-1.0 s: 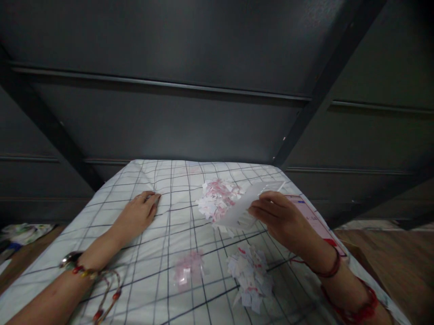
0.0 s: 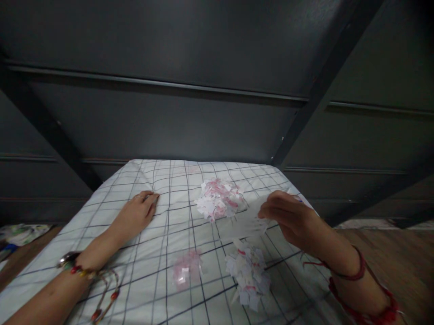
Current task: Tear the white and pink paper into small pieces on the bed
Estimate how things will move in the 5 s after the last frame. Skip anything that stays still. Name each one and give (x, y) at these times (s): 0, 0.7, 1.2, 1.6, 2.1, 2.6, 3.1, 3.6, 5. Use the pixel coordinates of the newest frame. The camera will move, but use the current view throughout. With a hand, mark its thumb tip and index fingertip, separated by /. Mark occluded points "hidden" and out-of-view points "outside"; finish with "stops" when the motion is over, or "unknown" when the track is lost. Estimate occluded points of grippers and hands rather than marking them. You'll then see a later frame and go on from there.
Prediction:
white paper sheet with cutouts: (248, 222) (236, 214) (236, 213) (235, 215) (237, 217) (236, 216) (235, 216) (248, 203) (241, 208)
right hand: (279, 212)/(258, 222) (258, 216)/(236, 209) (260, 217)/(237, 207) (263, 217)/(240, 207) (250, 232)/(233, 224) (250, 232)/(234, 224) (250, 230)/(234, 226) (258, 221)/(242, 216) (253, 223)/(236, 219)

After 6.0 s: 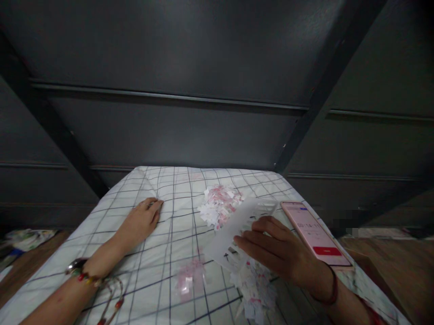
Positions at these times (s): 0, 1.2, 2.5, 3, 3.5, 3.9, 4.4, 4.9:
white paper sheet with cutouts: (237, 228) (249, 217) (250, 220) (248, 235) (240, 228) (249, 216) stops
right hand: (251, 245)/(238, 241) (279, 217)/(253, 214) (280, 221)/(253, 219) (272, 228)/(249, 232) (257, 238)/(242, 240) (270, 225)/(248, 226) (264, 225)/(248, 229) (262, 227)/(248, 226)

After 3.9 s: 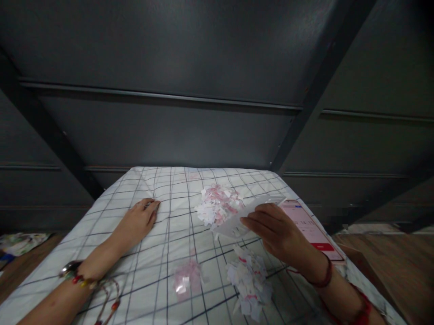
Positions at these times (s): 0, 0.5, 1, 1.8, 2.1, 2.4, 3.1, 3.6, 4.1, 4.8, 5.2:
white paper sheet with cutouts: (244, 215) (245, 217) (245, 214) (248, 214) (249, 211) (248, 211) (247, 214) (248, 216) (247, 221) (251, 235) (243, 220)
right hand: (264, 223)/(243, 225) (259, 224)/(243, 227) (256, 225)/(243, 224) (263, 222)/(246, 225) (262, 220)/(246, 223) (261, 222)/(245, 225) (260, 223)/(244, 224) (263, 223)/(248, 227) (266, 223)/(250, 229) (271, 223)/(253, 229) (264, 224)/(244, 226)

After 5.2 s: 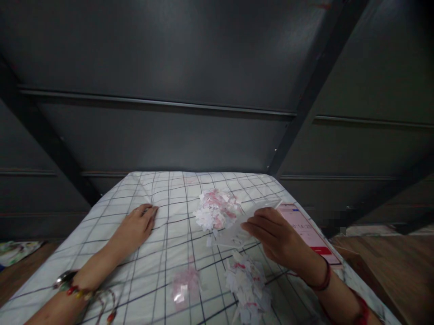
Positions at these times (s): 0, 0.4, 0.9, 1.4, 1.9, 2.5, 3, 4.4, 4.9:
white paper sheet with cutouts: (241, 226) (238, 233) (236, 234) (248, 218) (245, 220) (246, 222) (241, 224) (235, 231) (235, 228)
right hand: (262, 229)/(241, 232) (259, 234)/(241, 238) (252, 236)/(237, 240) (264, 226)/(246, 229) (264, 228)/(243, 228) (261, 230)/(246, 232) (259, 232)/(242, 234) (250, 245)/(237, 243) (248, 245)/(236, 243)

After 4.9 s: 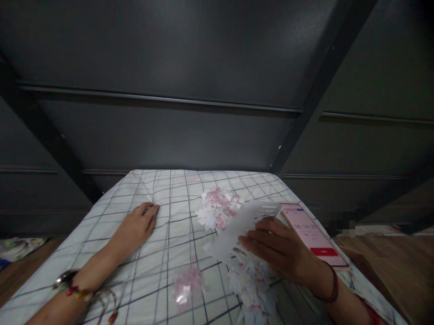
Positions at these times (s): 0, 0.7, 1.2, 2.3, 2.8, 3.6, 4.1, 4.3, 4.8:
white paper sheet with cutouts: (240, 228) (249, 222) (249, 219) (248, 225) (244, 227) (249, 221) (248, 223) (252, 229) (256, 236)
right hand: (254, 246)/(241, 244) (266, 231)/(247, 230) (263, 233)/(246, 231) (265, 234)/(247, 234) (259, 240)/(244, 237) (264, 232)/(249, 231) (266, 233)/(248, 233) (270, 236)/(252, 238) (273, 242)/(255, 245)

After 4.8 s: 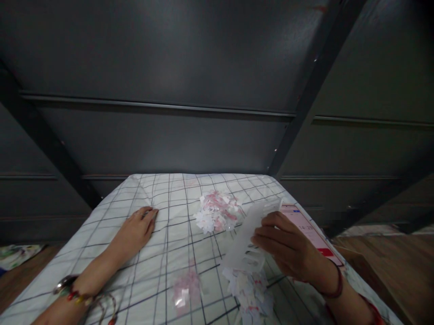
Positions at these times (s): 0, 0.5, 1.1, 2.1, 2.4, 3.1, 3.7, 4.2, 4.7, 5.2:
white paper sheet with cutouts: (250, 238) (248, 231) (243, 221) (247, 225) (246, 225) (245, 229) (237, 231) (230, 237) (228, 237) (234, 231)
right hand: (265, 243)/(249, 246) (268, 238)/(251, 242) (270, 222)/(248, 218) (276, 224)/(252, 222) (268, 228)/(246, 228) (261, 233)/(244, 237) (259, 235)/(238, 235) (250, 247)/(231, 244) (251, 250)/(232, 244) (257, 242)/(235, 234)

